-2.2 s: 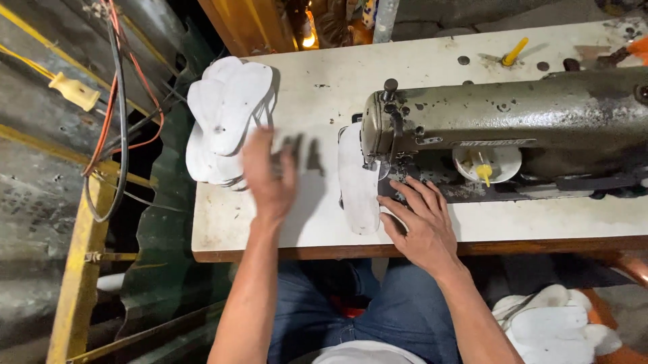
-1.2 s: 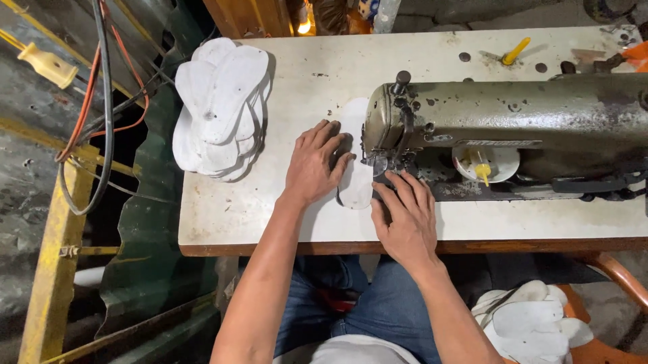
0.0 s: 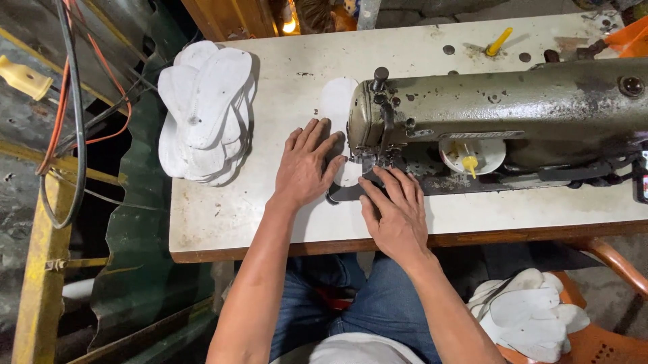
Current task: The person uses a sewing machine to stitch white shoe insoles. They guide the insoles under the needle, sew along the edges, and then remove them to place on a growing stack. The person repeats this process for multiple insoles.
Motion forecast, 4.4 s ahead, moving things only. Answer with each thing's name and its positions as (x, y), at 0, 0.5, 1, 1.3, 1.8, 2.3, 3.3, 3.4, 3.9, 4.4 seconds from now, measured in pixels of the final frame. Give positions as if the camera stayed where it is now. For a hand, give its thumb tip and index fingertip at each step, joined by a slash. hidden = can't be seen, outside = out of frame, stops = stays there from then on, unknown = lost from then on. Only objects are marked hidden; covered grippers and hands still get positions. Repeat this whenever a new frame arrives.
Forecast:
white shoe insole: (341, 131) (339, 126) (336, 122) (323, 124) (313, 140) (305, 160) (336, 197) (339, 200) (346, 199) (351, 198)
left hand: (344, 157)/(340, 136) (344, 157)/(343, 136) (343, 156)/(342, 137) (340, 162)/(334, 142) (333, 177)/(331, 157) (334, 190)/(324, 167) (353, 228)/(344, 202) (355, 234)/(346, 206) (357, 253)/(345, 220) (362, 255)/(353, 224)

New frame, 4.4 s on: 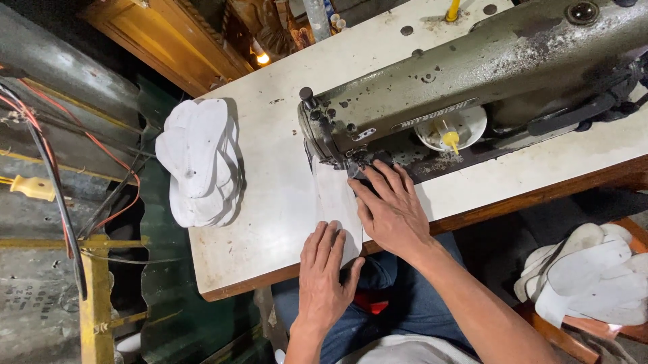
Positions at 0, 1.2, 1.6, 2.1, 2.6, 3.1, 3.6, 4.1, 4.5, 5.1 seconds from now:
white shoe insole: (337, 207) (337, 199) (338, 196) (337, 195) (334, 188) (332, 180) (330, 176) (330, 174) (327, 167) (316, 157)
left hand: (361, 259)/(344, 231) (357, 253)/(344, 227) (356, 251)/(344, 226) (356, 249)/(344, 224) (349, 240)/(333, 216) (341, 225)/(327, 204) (332, 217)/(324, 197) (331, 208)/(321, 186) (315, 165)/(305, 146) (318, 168)/(312, 150)

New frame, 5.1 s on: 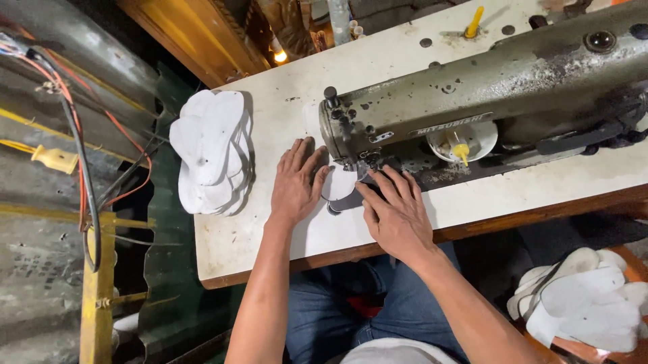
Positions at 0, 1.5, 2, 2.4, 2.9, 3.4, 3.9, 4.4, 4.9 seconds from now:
white shoe insole: (329, 157) (311, 155) (307, 166) (304, 174) (311, 195) (337, 220) (342, 218) (339, 211) (343, 210)
left hand: (329, 167)/(324, 149) (328, 168)/(315, 154) (325, 173)/(312, 158) (329, 181)/(309, 173) (332, 197)/(309, 185) (344, 220)/(332, 209) (336, 218)/(324, 199) (336, 219)/(320, 204) (337, 218)/(323, 208)

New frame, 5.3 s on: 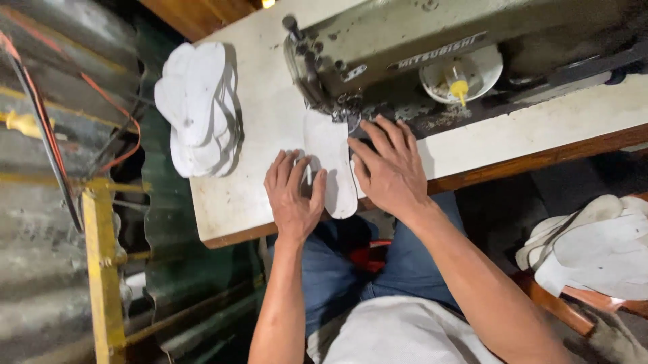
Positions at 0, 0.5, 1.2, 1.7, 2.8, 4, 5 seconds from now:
white shoe insole: (330, 160) (329, 159) (326, 152) (326, 151) (320, 147) (321, 140) (329, 131)
left hand: (324, 171)/(309, 159) (325, 171)/(311, 158) (337, 181)/(320, 157) (338, 184)/(322, 159) (341, 194)/(324, 161) (362, 185)/(333, 149) (357, 174)/(319, 130)
right hand: (354, 155)/(349, 143) (355, 154)/(348, 142) (355, 155)/(348, 144) (352, 159)/(349, 146) (350, 172)/(344, 155) (366, 161)/(351, 149) (370, 157)/(356, 148)

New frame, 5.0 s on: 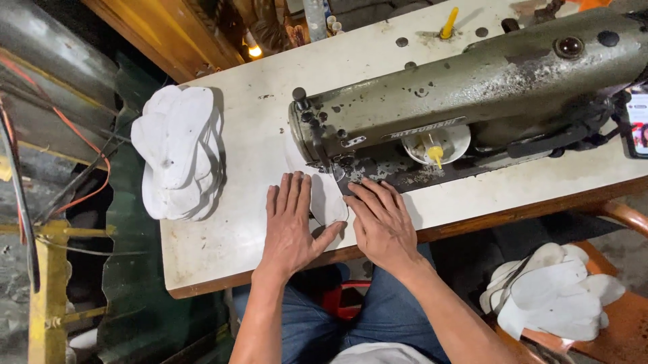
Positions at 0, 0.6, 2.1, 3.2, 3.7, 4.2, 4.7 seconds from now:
white shoe insole: (318, 182) (318, 177) (311, 166) (305, 145) (293, 140) (287, 143) (279, 149)
left hand: (344, 225)/(306, 179) (337, 220)/(310, 173) (329, 207)/(309, 175) (308, 171)/(307, 148) (310, 170)/(300, 151) (308, 172)/(294, 152) (309, 171)/(293, 155)
right hand: (358, 210)/(344, 200) (351, 213)/(346, 204) (349, 214)/(338, 197) (349, 214)/(334, 190) stops

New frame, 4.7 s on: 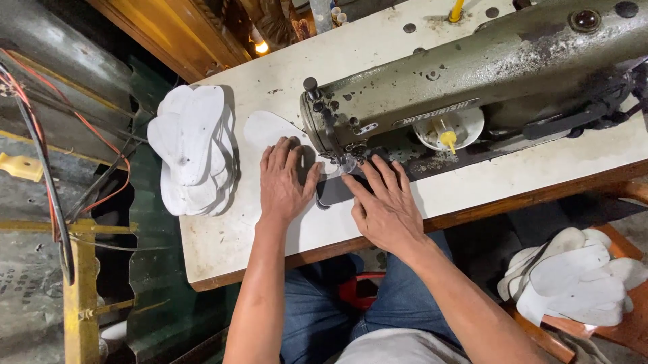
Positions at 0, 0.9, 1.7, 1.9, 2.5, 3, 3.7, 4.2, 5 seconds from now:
white shoe insole: (290, 144) (281, 154) (275, 188) (284, 200) (123, 119) hidden hidden (176, 142) (176, 142)
left hand: (320, 164)/(304, 149) (319, 163)/(306, 145) (306, 207)/(281, 189) (295, 231)/(287, 203) (146, 167)/(130, 145) (290, 194)/(262, 176) (295, 195)/(274, 173) (294, 199)/(275, 184) (284, 202)/(267, 190)
right hand: (358, 200)/(346, 179) (358, 200)/(347, 179) (357, 200)/(352, 183) (358, 200)/(353, 184) (357, 200)/(355, 182) (366, 201)/(365, 186) (528, 272)/(544, 263) (533, 276)/(551, 272) (532, 275)/(554, 292)

